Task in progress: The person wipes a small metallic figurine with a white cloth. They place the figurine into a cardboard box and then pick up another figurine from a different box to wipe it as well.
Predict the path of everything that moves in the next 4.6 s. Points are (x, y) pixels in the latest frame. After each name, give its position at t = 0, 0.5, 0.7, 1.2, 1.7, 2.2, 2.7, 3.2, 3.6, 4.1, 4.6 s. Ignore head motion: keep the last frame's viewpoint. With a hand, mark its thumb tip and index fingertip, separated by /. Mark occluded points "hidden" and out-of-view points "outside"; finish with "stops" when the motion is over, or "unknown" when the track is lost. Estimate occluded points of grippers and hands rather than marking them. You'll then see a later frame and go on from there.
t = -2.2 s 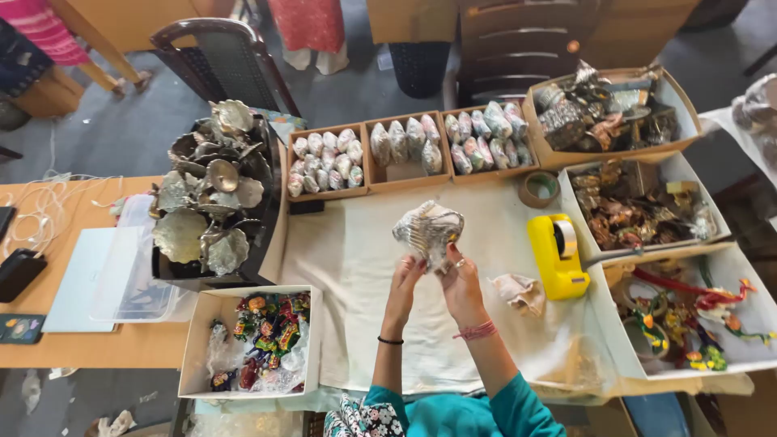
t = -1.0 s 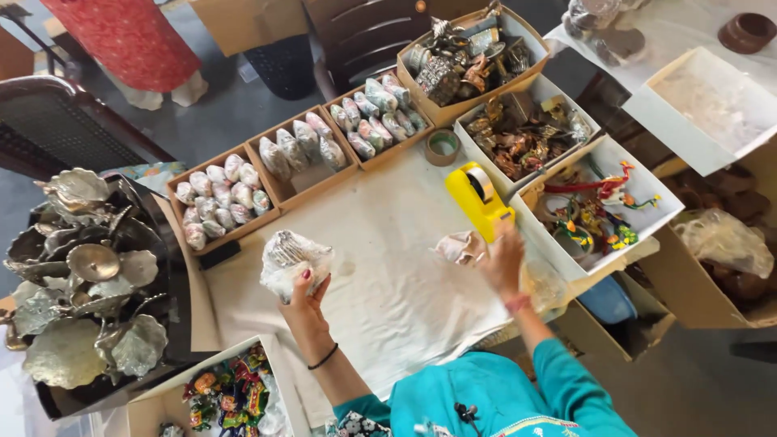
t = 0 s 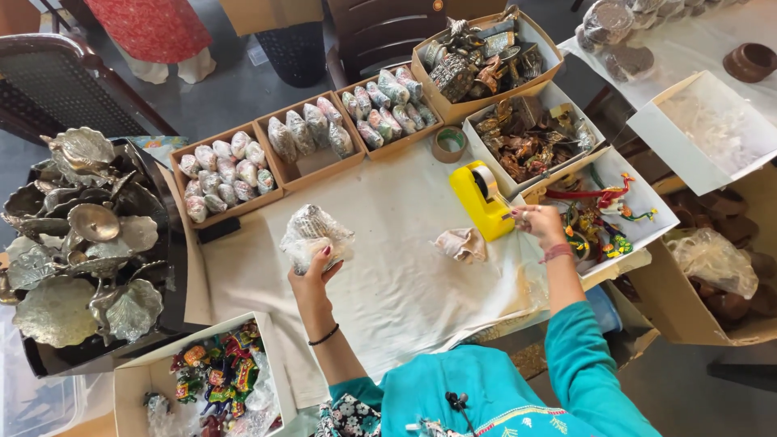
bubble-wrapped figurine: (316, 238) (329, 236) (328, 237) (324, 235) (325, 237) (340, 233) (349, 232) (349, 232) (353, 233) (364, 232) (347, 234)
strip of clear tape: (503, 204) (507, 223) (509, 222) (509, 231) (510, 229) (422, 247) (368, 220) (365, 222) (363, 217) hidden hidden
left hand: (324, 250)/(322, 240) (337, 248)/(333, 238) (336, 249)/(333, 240) (332, 248)/(331, 240) (332, 247)/(329, 240) (348, 248)/(348, 240) (368, 249)/(365, 240) (368, 248)/(366, 241) (370, 250)/(367, 241) (376, 253)/(374, 240) (367, 247)/(362, 243)
right hand: (517, 212)/(513, 209) (515, 225)/(516, 225) (518, 223)/(521, 223) (515, 225)/(516, 225) (509, 226)/(512, 224) (425, 244)/(426, 241) (374, 235)/(375, 229) (366, 238)/(368, 226) (366, 239)/(376, 210) (396, 224)/(382, 214) (378, 221)/(383, 199)

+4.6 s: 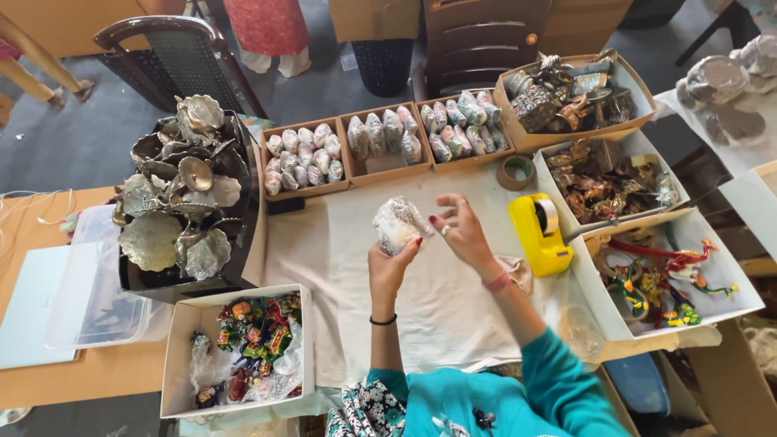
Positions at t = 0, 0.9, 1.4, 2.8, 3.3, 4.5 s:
bubble-wrapped figurine: (401, 225) (412, 230) (409, 222) (401, 228) (392, 234) (389, 253)
left hand: (417, 240)/(412, 237) (372, 224)/(392, 213) (372, 229)/(393, 208) (359, 241)/(394, 209) (360, 222)/(396, 200) (377, 240)/(400, 235)
right hand: (432, 218)/(440, 199) (436, 232)/(422, 216) (425, 238)/(430, 210) (408, 251)/(424, 215) (397, 264)/(407, 223) (391, 271)/(404, 240)

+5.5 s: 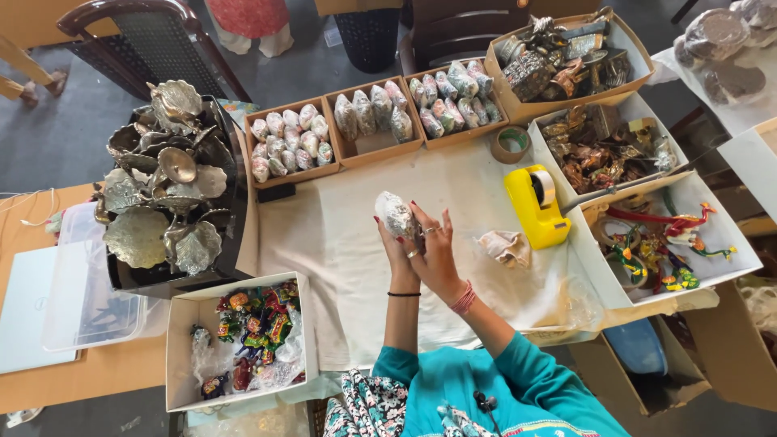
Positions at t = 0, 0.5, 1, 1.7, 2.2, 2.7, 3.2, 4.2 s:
bubble-wrapped figurine: (396, 216) (399, 215) (395, 196) (345, 132) (345, 136) stops
left hand: (377, 217)/(403, 209) (372, 214)/(402, 210) (380, 229)/(383, 230) (389, 239)/(367, 226) (389, 240)/(367, 228) stops
right hand: (402, 239)/(413, 205) (397, 240)/(418, 194) (396, 213)/(398, 181) (349, 148)/(347, 125) (341, 150)/(346, 123) (358, 159)/(366, 136) (352, 152)/(363, 136) (427, 268)/(423, 244)

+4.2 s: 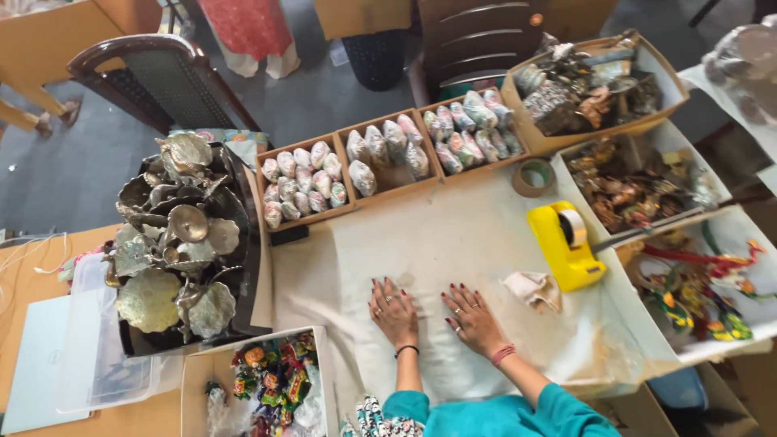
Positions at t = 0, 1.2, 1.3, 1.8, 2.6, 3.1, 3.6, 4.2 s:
small metallic figurine: hidden (648, 78) (648, 78) (648, 78) (690, 68) (634, 123) (443, 293) (444, 292)
left hand: (403, 294)/(386, 280) (501, 305)/(481, 285) (503, 306)/(483, 286) (502, 305)/(483, 287) (505, 306)/(485, 288) (502, 306)/(483, 288) (495, 395)/(498, 374) (431, 352)/(431, 345)
right hand: (448, 319)/(443, 293) (537, 307)/(531, 300) (577, 254)/(574, 245) (631, 103)/(654, 77) (676, 74)/(684, 70) (658, 116)/(649, 109) (444, 283)/(430, 280) (451, 277)/(441, 295)

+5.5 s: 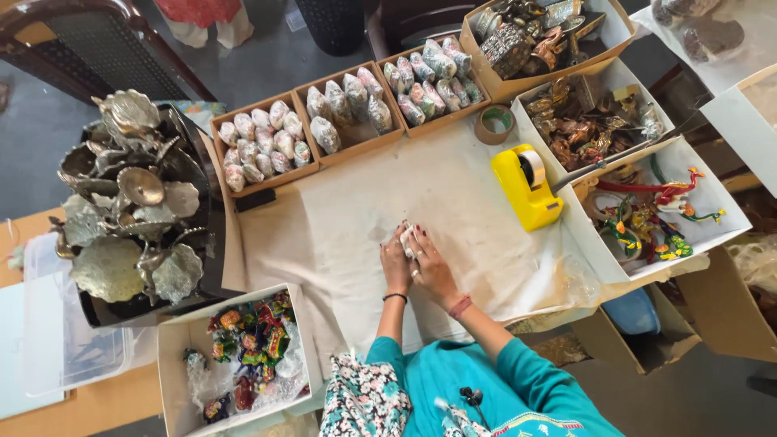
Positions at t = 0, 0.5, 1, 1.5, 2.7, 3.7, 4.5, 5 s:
small white cloth: (409, 242) (403, 239) (395, 248) (397, 257) (389, 235) (390, 241) (392, 249) (411, 249)
small metallic figurine: (399, 242) hidden hidden hidden hidden hidden (379, 240) (427, 264)
left hand: (408, 244)/(403, 224) (408, 244)/(400, 225) (403, 245)/(391, 230) (399, 253)/(384, 234) (394, 246)/(374, 232) (404, 253)/(382, 234) (392, 255)/(379, 235) (383, 234)/(387, 219)
right hand: (414, 261)/(410, 232) (393, 261)/(404, 226) (393, 275)/(399, 232) (395, 292)/(398, 249) (377, 264)/(392, 225) (384, 280)/(393, 237) (401, 276)/(392, 244) (447, 231)/(414, 233)

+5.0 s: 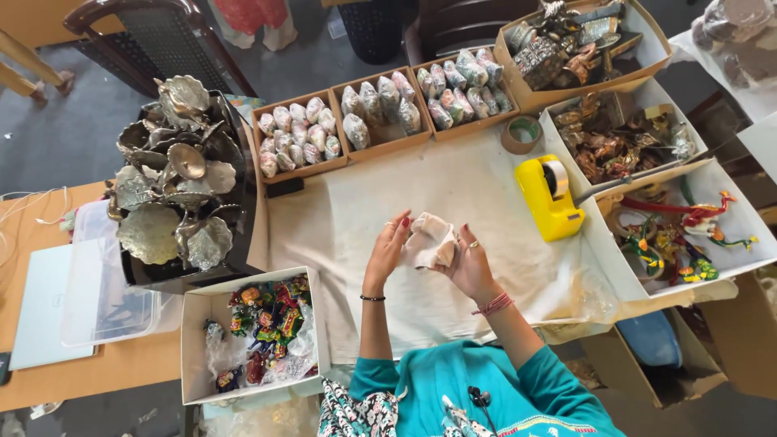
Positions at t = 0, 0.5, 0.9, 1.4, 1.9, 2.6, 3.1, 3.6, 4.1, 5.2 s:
small white cloth: (430, 240) (438, 237) (427, 241) (431, 241) (452, 242) (451, 238) (452, 192) (416, 211) (424, 206) (428, 213)
small metallic figurine: (444, 255) (433, 250) (428, 251) (423, 252) (418, 252) (409, 242) (378, 193) (383, 222) stops
left hand: (405, 224)/(409, 211) (421, 232)/(421, 238) (400, 219)/(433, 222) (419, 240)/(422, 231) (416, 229)/(414, 224) (430, 239)/(398, 235) (360, 196)/(367, 188) (374, 227)/(380, 216) (378, 230)/(379, 214) (368, 234)/(377, 216)
right hand: (466, 225)/(435, 225) (449, 242)/(444, 231) (434, 259)/(431, 243) (433, 246)/(452, 211) (458, 238)/(453, 233) (455, 239)/(455, 227) (462, 199)/(458, 182) (419, 221)/(413, 209) (424, 220)/(415, 203) (428, 237)/(415, 224)

